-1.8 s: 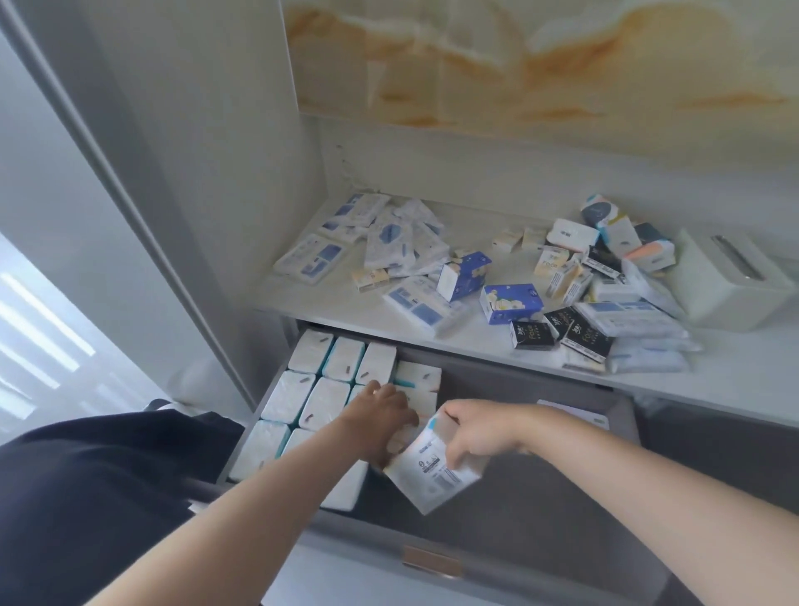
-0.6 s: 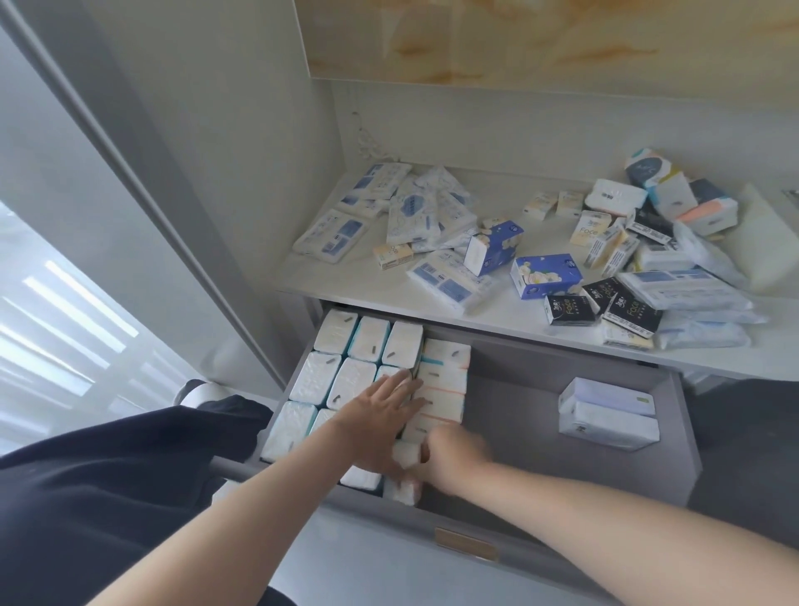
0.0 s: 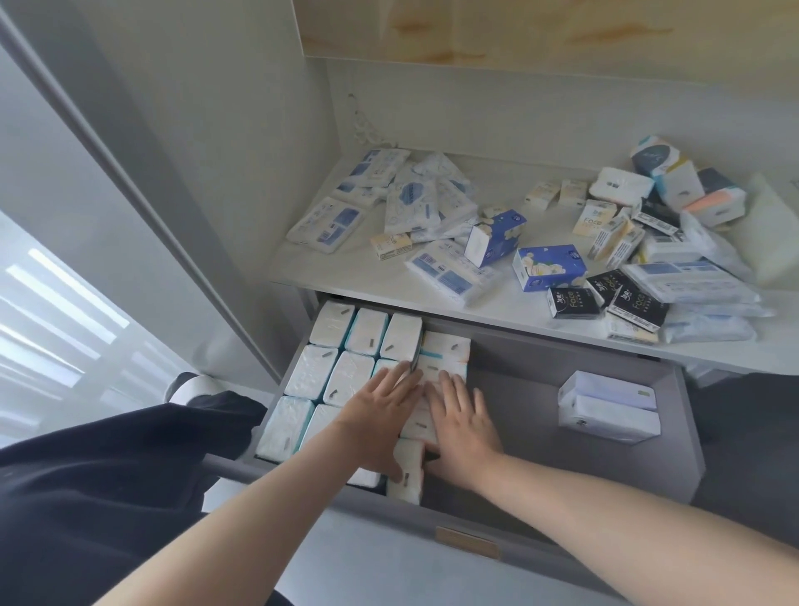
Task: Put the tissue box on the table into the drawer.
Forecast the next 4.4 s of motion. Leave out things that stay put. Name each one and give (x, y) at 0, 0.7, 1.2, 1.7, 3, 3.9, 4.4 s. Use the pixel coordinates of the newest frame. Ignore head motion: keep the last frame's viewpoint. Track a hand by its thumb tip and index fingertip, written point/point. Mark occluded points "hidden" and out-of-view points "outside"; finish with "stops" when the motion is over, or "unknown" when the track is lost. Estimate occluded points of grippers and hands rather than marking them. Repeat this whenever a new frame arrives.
navy and orange tissue pack: (680, 184) (680, 184) (683, 174) (665, 168) (460, 331) (476, 393) (476, 478)
white tissue pack with yellow and teal trim: (622, 186) (622, 186) (630, 184) (628, 183) (392, 346) (382, 353) (382, 353)
left hand: (408, 469)/(421, 376) (529, 283)/(528, 273) (625, 190)/(633, 159) (657, 188)/(634, 168) (400, 375)/(390, 336) (469, 440)/(461, 377) (400, 474)/(437, 411)
right hand: (419, 452)/(431, 379) (549, 278)/(540, 269) (680, 197)/(694, 154) (676, 190)/(679, 154) (486, 322)/(485, 302) (470, 370)/(462, 396) (479, 479)/(480, 462)

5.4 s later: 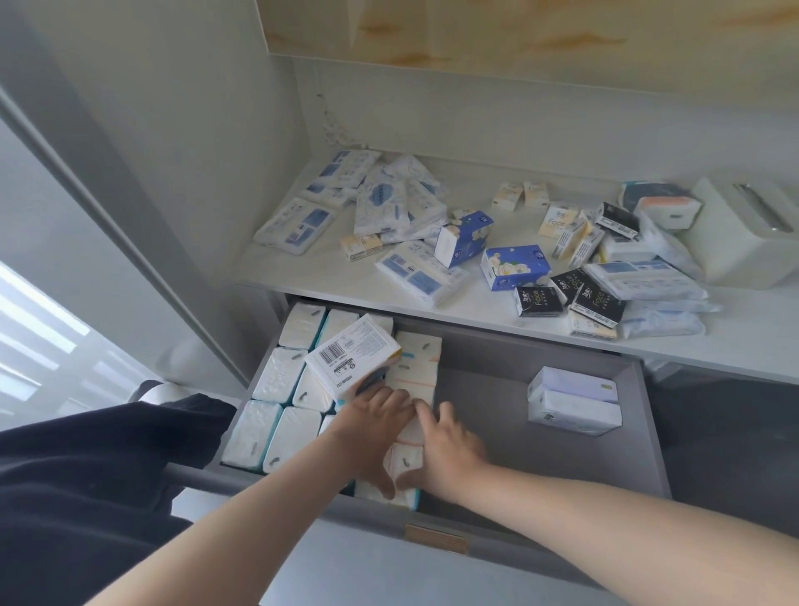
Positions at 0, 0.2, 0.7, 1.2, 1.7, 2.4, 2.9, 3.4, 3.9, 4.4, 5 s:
white tissue pack with yellow and teal trim: (352, 356) (352, 356) (396, 348) (472, 388) (455, 371) (452, 370) (449, 362) stops
navy and orange tissue pack: (668, 209) (668, 209) (668, 209) (668, 209) (668, 209) (668, 209) (668, 209) (656, 199) (643, 188) (601, 176) (562, 159)
white and navy tissue pack: (639, 192) (639, 192) (639, 192) (639, 192) (639, 192) (639, 192) (639, 192) (640, 201) hidden hidden (558, 196)
left hand: (395, 491)/(412, 399) (400, 412)/(417, 399) (390, 378)/(382, 321) (464, 410)/(464, 352) (426, 401)/(435, 358) (438, 397)/(446, 345) (580, 259)/(584, 229) (633, 207)/(638, 179) (631, 201)/(652, 159) (594, 181)/(595, 156) (552, 172)/(550, 144)
right hand: (396, 482)/(417, 399) (397, 481)/(413, 406) (430, 365)/(424, 324) (481, 365)/(489, 341) (452, 375)/(465, 361) (459, 386)/(457, 360) (629, 248)/(612, 237) (674, 216)/(672, 186) (664, 200)/(664, 169) (622, 256)/(617, 214) (595, 224)/(600, 145)

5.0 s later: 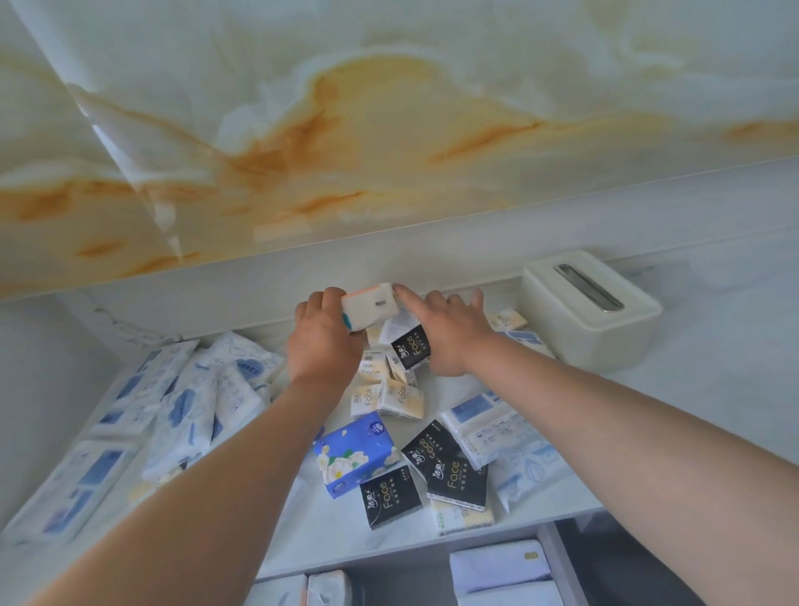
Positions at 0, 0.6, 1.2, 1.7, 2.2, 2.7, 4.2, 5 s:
navy and orange tissue pack: (370, 306) (266, 409) outside outside outside outside outside outside
white and navy tissue pack: (399, 327) (383, 344) outside outside outside outside outside outside
left hand: (359, 328)/(344, 301) (269, 448)/(242, 395) outside outside outside outside outside outside
right hand: (432, 363)/(399, 283) (389, 406)/(389, 317) outside outside outside outside outside outside

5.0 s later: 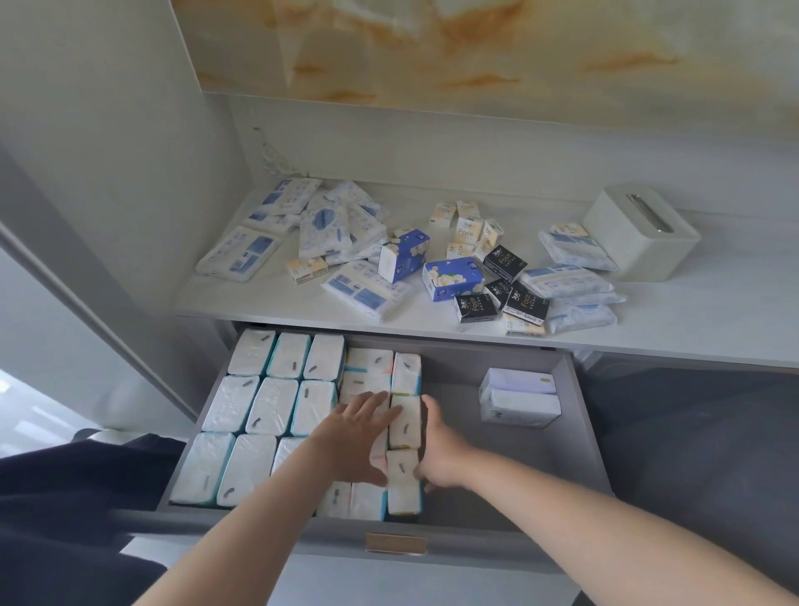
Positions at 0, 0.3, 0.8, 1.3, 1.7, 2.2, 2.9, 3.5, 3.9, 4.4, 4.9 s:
blue floral tissue pack: (452, 277) (452, 277) (452, 277) (455, 274) (443, 267) (456, 413) (448, 514) stops
blue floral tissue pack: (403, 255) (403, 255) (403, 255) (403, 255) (403, 255) (403, 255) (403, 255) (403, 255) (404, 257) (406, 260) (450, 359)
left hand: (391, 475)/(399, 401) (396, 472)/(403, 397) (405, 381)/(409, 358) (458, 296)/(439, 268) (437, 269)/(417, 254) (435, 420)/(442, 383) (409, 472)/(432, 433) (414, 410)/(419, 394) (382, 286)/(378, 258) (394, 270)/(380, 247) (440, 366)/(432, 343)
right hand: (415, 475)/(415, 393) (413, 442)/(413, 378) (428, 341)/(415, 335) (479, 288)/(472, 272) (473, 264)/(471, 256) (471, 409)/(458, 397) (467, 510)/(446, 490) (440, 357)/(423, 361) (425, 273)/(419, 227) (425, 263)/(417, 234) (466, 372)/(452, 355)

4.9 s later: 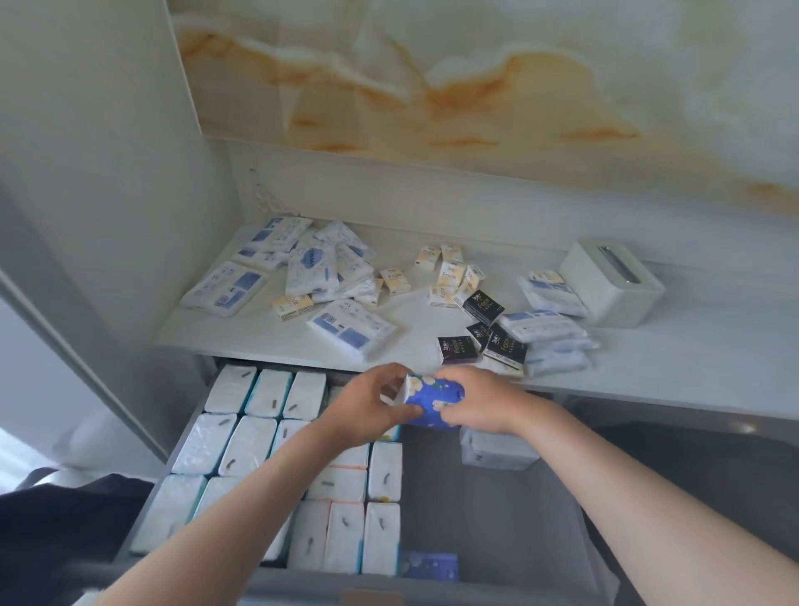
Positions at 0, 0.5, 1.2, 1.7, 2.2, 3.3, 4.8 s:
blue floral tissue pack: (431, 401) (430, 547) (433, 559) stops
white and blue wet wipes pack: (311, 266) (311, 266) (311, 266) (311, 266) (311, 266) (280, 305) (442, 447)
white and blue wet wipes pack: (352, 329) (352, 329) (352, 329) (352, 329) (352, 329) (328, 277) (339, 267)
left hand: (421, 408)/(414, 385) (425, 533)/(419, 512) (404, 501)/(409, 480) (376, 481)/(389, 433) (355, 374)/(363, 357) (248, 290)/(252, 282) (408, 440)/(411, 406)
right hand: (446, 415)/(432, 398) (446, 567)/(437, 529) (414, 492)/(405, 455) (401, 441)/(393, 415) (383, 354)/(371, 335) (338, 285)/(323, 279) (459, 444)/(459, 425)

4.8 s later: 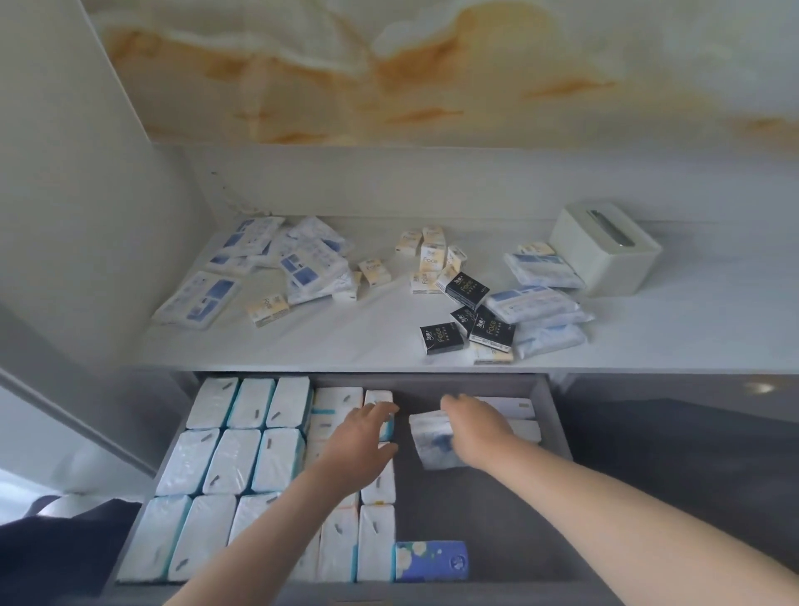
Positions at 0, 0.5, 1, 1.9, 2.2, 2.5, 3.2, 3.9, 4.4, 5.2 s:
white and blue wet wipes pack: (437, 440) (422, 409) (422, 404) (427, 403) (427, 403) (427, 403) (427, 403) (427, 403) (427, 403) hidden
pair of white and blue wet wipes packs: (533, 305) (533, 305) (533, 305) (532, 307) (531, 301) (527, 267) (425, 327) (413, 424) (422, 418) (423, 428)
left hand: (396, 439)/(398, 403) (395, 406)/(395, 384) (392, 417)/(400, 383) (522, 320)/(522, 285) (515, 291)/(523, 286) (541, 281)/(516, 258) (445, 314)/(432, 306) (410, 447)/(400, 381) (407, 432)/(402, 390) (402, 424)/(407, 392)
right hand: (451, 436)/(450, 416) (439, 411)/(449, 389) (436, 419)/(443, 397) (569, 317)/(562, 281) (573, 304)/(562, 285) (561, 249)/(556, 243) (426, 324)/(431, 287) (426, 429)/(415, 409) (441, 431)/(440, 382) (431, 430)/(431, 409)

